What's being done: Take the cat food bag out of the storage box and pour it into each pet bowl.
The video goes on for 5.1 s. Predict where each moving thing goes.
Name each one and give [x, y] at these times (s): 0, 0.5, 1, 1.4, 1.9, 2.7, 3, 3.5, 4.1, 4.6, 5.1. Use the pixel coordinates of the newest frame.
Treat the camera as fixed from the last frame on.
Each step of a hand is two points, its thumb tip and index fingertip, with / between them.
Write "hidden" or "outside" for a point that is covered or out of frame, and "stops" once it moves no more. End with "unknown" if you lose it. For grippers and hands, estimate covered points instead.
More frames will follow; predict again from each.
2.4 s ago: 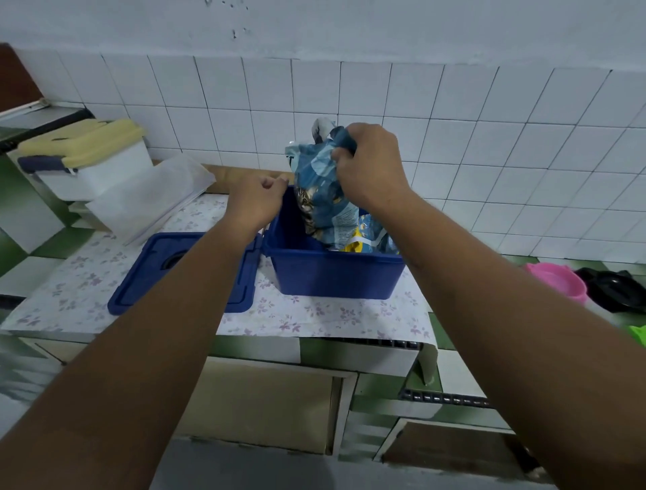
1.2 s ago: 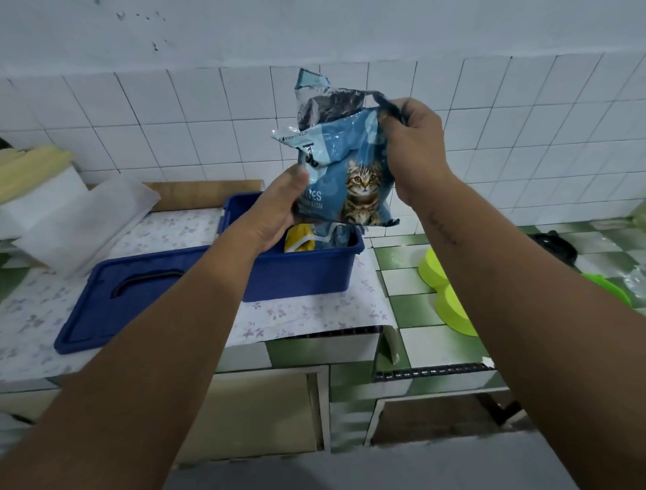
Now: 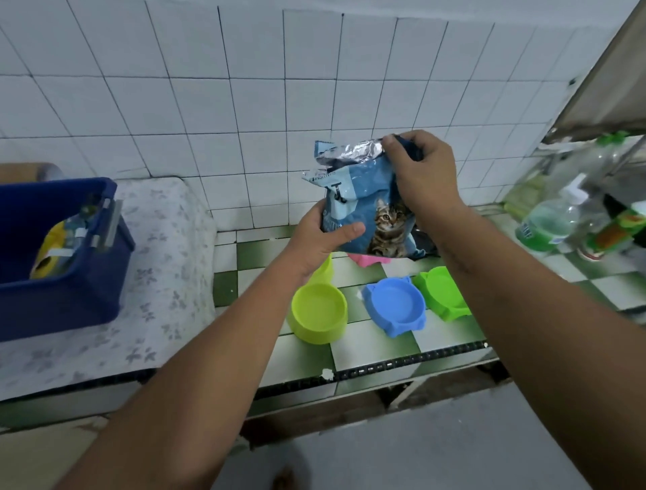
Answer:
blue cat food bag: [365, 200] [381, 196] [385, 181] [349, 177] [333, 175] [358, 139] [371, 147] [380, 176] [379, 195] [369, 215] [354, 230]
left hand: [362, 232]/[351, 208] [382, 227]/[364, 201] [387, 214]/[370, 186] [349, 206]/[332, 185] [334, 202]/[318, 182] [363, 204]/[346, 169] [345, 198]/[354, 169] [376, 197]/[355, 169] [382, 215]/[358, 197] [377, 234]/[356, 219] [354, 229]/[354, 243]
right hand: [386, 137]/[386, 151] [405, 145]/[411, 147] [409, 128]/[414, 136] [369, 136]/[375, 137] [356, 143]/[361, 135] [338, 166]/[372, 133] [357, 161]/[385, 132] [389, 176]/[385, 152] [387, 187]/[400, 169] [379, 184]/[381, 199] [356, 202]/[365, 214]

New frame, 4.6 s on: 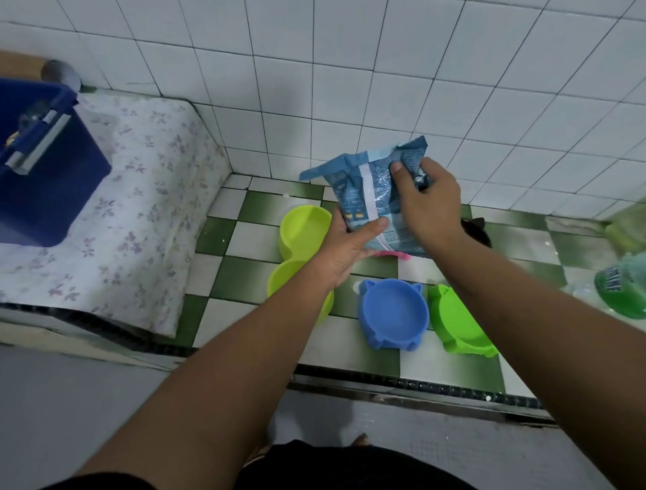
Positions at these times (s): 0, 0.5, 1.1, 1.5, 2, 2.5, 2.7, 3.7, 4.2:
blue cat food bag: [378, 199] [360, 212] [381, 209] [422, 212] [453, 212] [459, 215] [460, 214] [460, 216] [455, 218]
left hand: [383, 227]/[366, 200] [355, 212]/[364, 227] [368, 201]/[362, 209] [407, 210]/[400, 213] [441, 209]/[436, 222] [440, 217]/[459, 227] [442, 215]/[462, 227] [439, 216]/[472, 228] [435, 216]/[464, 229]
right hand: [397, 161]/[399, 182] [368, 178]/[377, 197] [395, 176]/[393, 188] [441, 177]/[439, 191] [474, 175]/[475, 194] [468, 179]/[478, 196] [466, 177]/[474, 191] [454, 180]/[468, 192] [445, 179]/[460, 192]

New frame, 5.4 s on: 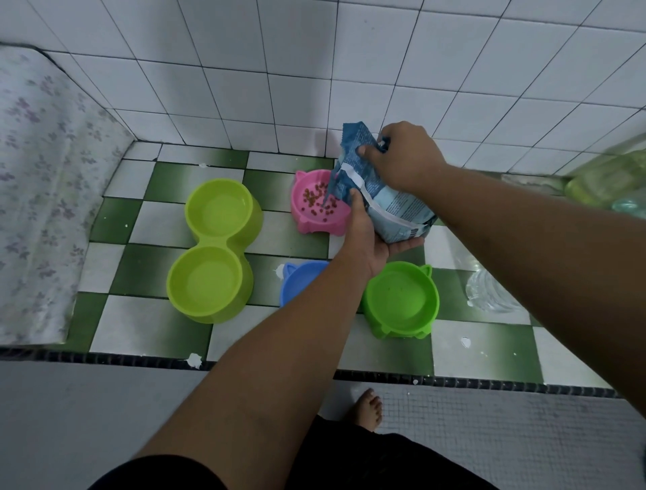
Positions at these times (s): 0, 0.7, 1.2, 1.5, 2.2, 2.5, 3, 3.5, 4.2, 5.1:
blue cat food bag: [378, 190] [381, 195] [391, 195] [406, 188] [453, 205] [458, 213] [460, 215] [462, 214] [464, 217] [446, 217]
left hand: [358, 188]/[402, 200] [359, 192]/[400, 207] [365, 188]/[402, 208] [381, 181]/[415, 203] [433, 197]/[468, 225] [437, 202]/[470, 228] [437, 205]/[477, 227] [439, 206]/[480, 228] [437, 200]/[472, 229] [423, 192]/[422, 206]
right hand: [361, 143]/[380, 156] [362, 147]/[380, 160] [387, 151]/[397, 170] [411, 142]/[416, 161] [459, 160]/[469, 183] [456, 164]/[475, 185] [451, 167]/[465, 181] [452, 165]/[465, 178] [464, 168]/[476, 187] [466, 174]/[464, 190]

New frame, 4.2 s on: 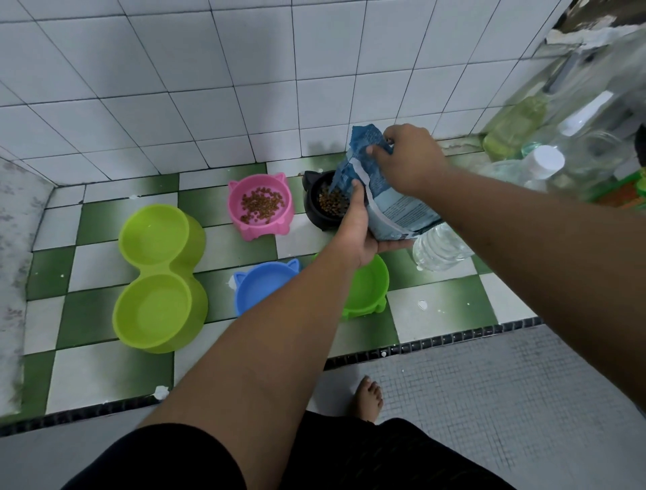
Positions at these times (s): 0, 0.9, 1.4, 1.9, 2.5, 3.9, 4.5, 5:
blue cat food bag: [386, 189] [365, 192] [340, 222] [334, 291] [326, 297] [330, 310] [337, 304] [407, 293]
left hand: [358, 178]/[399, 198] [337, 173]/[348, 188] [323, 220]/[332, 226] [302, 291]/[345, 281] [301, 292]/[345, 285] [300, 298]/[350, 295] [305, 291]/[349, 292] [370, 282]/[417, 288]
right hand: [370, 144]/[386, 159] [365, 148]/[370, 162] [329, 181]/[333, 188] [305, 267]/[321, 275] [290, 268]/[305, 276] [291, 274]/[303, 293] [310, 271]/[330, 279] [382, 252]/[398, 262]

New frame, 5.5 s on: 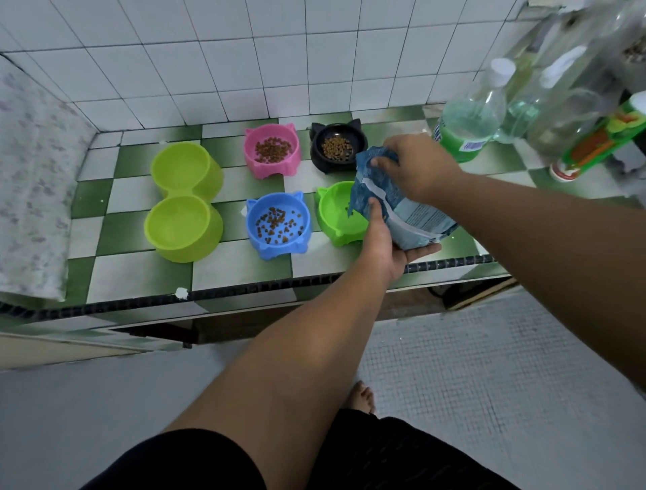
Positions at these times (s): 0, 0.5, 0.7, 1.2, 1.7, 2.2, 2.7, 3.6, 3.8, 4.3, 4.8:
blue cat food bag: [399, 202] [397, 205] [397, 206] [397, 208] [400, 207] [401, 207] [389, 203] [348, 169] [327, 165] [231, 161] [0, 114]
left hand: [376, 194]/[414, 209] [382, 191]/[413, 212] [379, 196]/[410, 214] [378, 198]/[411, 214] [380, 196]/[407, 217] [387, 192]/[384, 211] [377, 197]/[360, 200] [329, 172]/[317, 164] [299, 160]/[294, 151] [152, 156]/[160, 163] outside
right hand: [373, 160]/[393, 169] [374, 165]/[396, 168] [371, 167]/[395, 171] [372, 170]/[393, 174] [375, 166]/[391, 172] [398, 165]/[399, 171] [408, 164]/[403, 173] [388, 123]/[376, 135] [359, 109]/[351, 121] [220, 103]/[218, 118] outside

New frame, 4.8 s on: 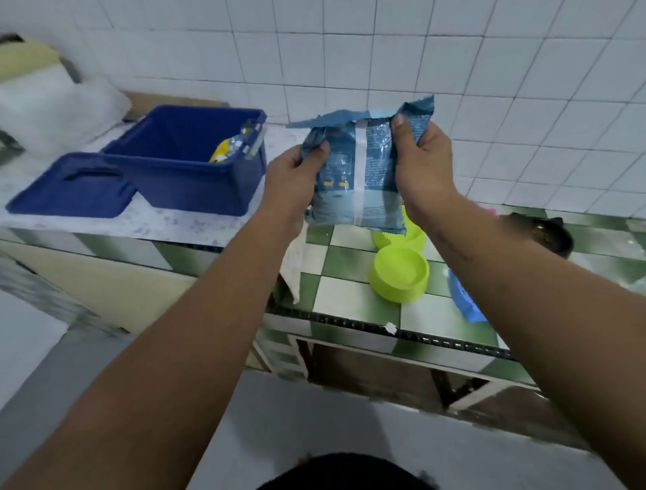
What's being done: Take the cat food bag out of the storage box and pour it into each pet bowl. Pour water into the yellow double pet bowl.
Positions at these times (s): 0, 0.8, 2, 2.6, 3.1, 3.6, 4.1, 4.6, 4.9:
blue cat food bag: [358, 170] [215, 61] [189, 147] [200, 132] [203, 144] stops
left hand: [325, 149]/[330, 158] [173, 24]/[187, 43] [211, 129]/[204, 140] [202, 150]/[212, 146] [200, 138]/[208, 139] [195, 115]/[209, 121] [262, 102]/[283, 104] [379, 167]/[382, 167] [456, 217]/[459, 219]
right hand: [394, 120]/[383, 135] outside/[241, 18] [201, 137]/[200, 113] [191, 149]/[208, 157] [201, 126]/[205, 133] [205, 108]/[205, 117] [284, 100]/[285, 114] [404, 159]/[404, 168] [500, 215]/[500, 222]

